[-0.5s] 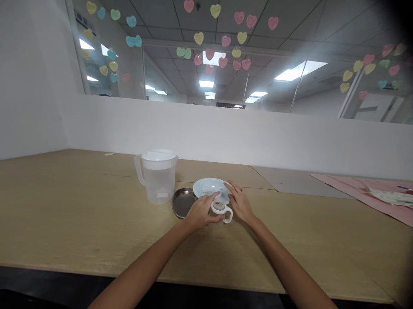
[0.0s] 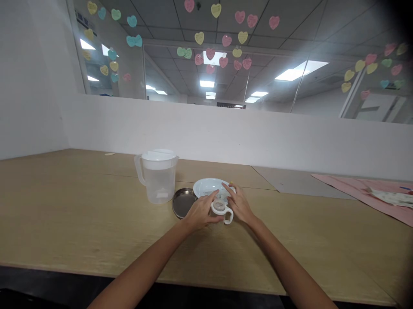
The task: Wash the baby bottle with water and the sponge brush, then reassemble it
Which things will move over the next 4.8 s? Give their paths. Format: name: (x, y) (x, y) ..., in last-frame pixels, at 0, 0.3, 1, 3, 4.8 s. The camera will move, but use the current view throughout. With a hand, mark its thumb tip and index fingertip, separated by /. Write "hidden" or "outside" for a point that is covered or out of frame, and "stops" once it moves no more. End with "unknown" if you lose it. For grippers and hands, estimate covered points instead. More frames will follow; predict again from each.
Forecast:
translucent plastic pitcher with lid: (159, 177) (159, 177) (159, 176) (178, 177) (192, 177)
white bottle collar ring: (232, 190) (231, 194) (220, 197) stops
left hand: (224, 219)/(219, 191) (192, 184)/(178, 171) (171, 175)/(143, 169) (190, 191)/(178, 170) (194, 197)/(176, 172)
right hand: (229, 196)/(223, 185) (227, 196)/(232, 185) (229, 196)/(228, 194) unknown

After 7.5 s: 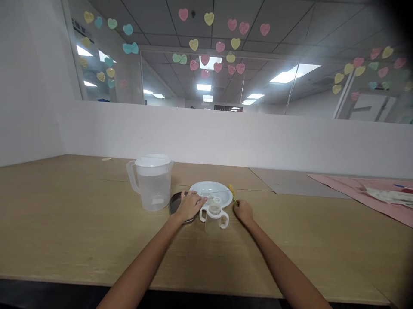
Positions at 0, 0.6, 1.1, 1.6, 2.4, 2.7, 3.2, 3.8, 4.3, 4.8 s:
yellow sponge brush with green handle: (233, 194) (240, 179) (213, 194) (214, 191) (216, 188) (211, 196) (227, 185) (215, 194) stops
clear silicone bottle nipple: hidden (192, 197) (194, 191) (189, 191) (189, 187) (186, 186) (182, 188) (179, 198) (177, 210) (177, 210)
clear plastic bottle cap: (204, 197) (204, 197) (204, 197) (204, 197) (204, 197) (204, 197) (204, 197) hidden hidden (193, 194)
left hand: (205, 199)/(203, 206) (197, 200)/(196, 191) (200, 195)/(193, 184) (199, 193)/(195, 186) (196, 190)/(187, 182) (192, 187)/(185, 182) (184, 187)/(180, 185) (194, 196)/(194, 197) (203, 200)/(203, 197) (199, 196)/(193, 184)
right hand: (235, 205)/(234, 205) (244, 193)/(242, 189) (227, 202)/(223, 198) (227, 201)/(224, 198) (230, 200)/(225, 196) (228, 203)/(223, 201) (233, 193)/(233, 190) (227, 196)/(226, 196) (227, 196)/(227, 196) unknown

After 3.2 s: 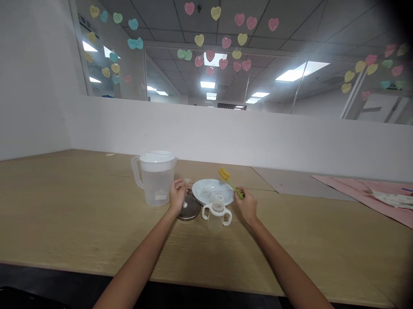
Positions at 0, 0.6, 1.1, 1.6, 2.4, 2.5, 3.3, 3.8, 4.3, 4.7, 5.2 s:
yellow sponge brush with green handle: (230, 183) (218, 191) (218, 191) (219, 190) (220, 189) (219, 192) (220, 187) (221, 188) (227, 186) (227, 192) (227, 194)
clear silicone bottle nipple: (187, 183) (185, 193) (183, 204) stops
clear plastic bottle cap: (206, 195) hidden hidden (196, 191) (203, 187) (206, 191) (186, 188) (186, 189) (187, 190) (184, 196) (184, 196)
left hand: (187, 184)/(183, 181) (197, 192)/(197, 194) (206, 197)/(206, 194) (202, 193)/(196, 180) (204, 194)/(204, 183) (205, 196)/(208, 187) (187, 189)/(184, 181) (185, 190)/(186, 183) (188, 192)/(192, 184) (208, 196)/(211, 200) (213, 199)/(214, 204)
right hand: (236, 191)/(236, 188) (230, 193)/(229, 193) (230, 193)/(230, 193) unknown

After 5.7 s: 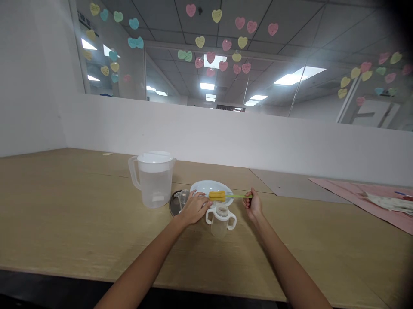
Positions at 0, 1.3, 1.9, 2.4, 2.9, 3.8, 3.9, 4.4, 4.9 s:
left hand: (211, 202)/(212, 205) (200, 193)/(203, 190) (186, 195)/(190, 198) (187, 202)/(190, 198) (186, 199)/(190, 196) (202, 200)/(202, 192) (203, 200)/(202, 191) (203, 200)/(204, 192) (203, 201)/(206, 196)
right hand: (252, 187)/(249, 195) (252, 186)/(247, 192) (257, 186)/(248, 193) (257, 185)/(248, 193) (258, 186)/(248, 193) (241, 188)/(238, 195) (241, 189)/(238, 195) (255, 185)/(247, 192) (251, 184)/(241, 192)

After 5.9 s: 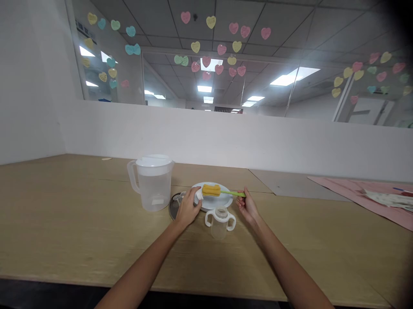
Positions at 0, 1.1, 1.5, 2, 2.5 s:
white bottle collar ring: (199, 195) (207, 197) (192, 192) (189, 207) (188, 211)
left hand: (200, 200)/(201, 188) (206, 202)/(207, 189) (192, 194)/(196, 186) (190, 207)/(191, 200) (189, 202)/(189, 207)
right hand: (245, 186)/(239, 192) (245, 185)/(239, 193) (246, 185)/(242, 192) (249, 188)/(246, 193) (250, 189)/(247, 193)

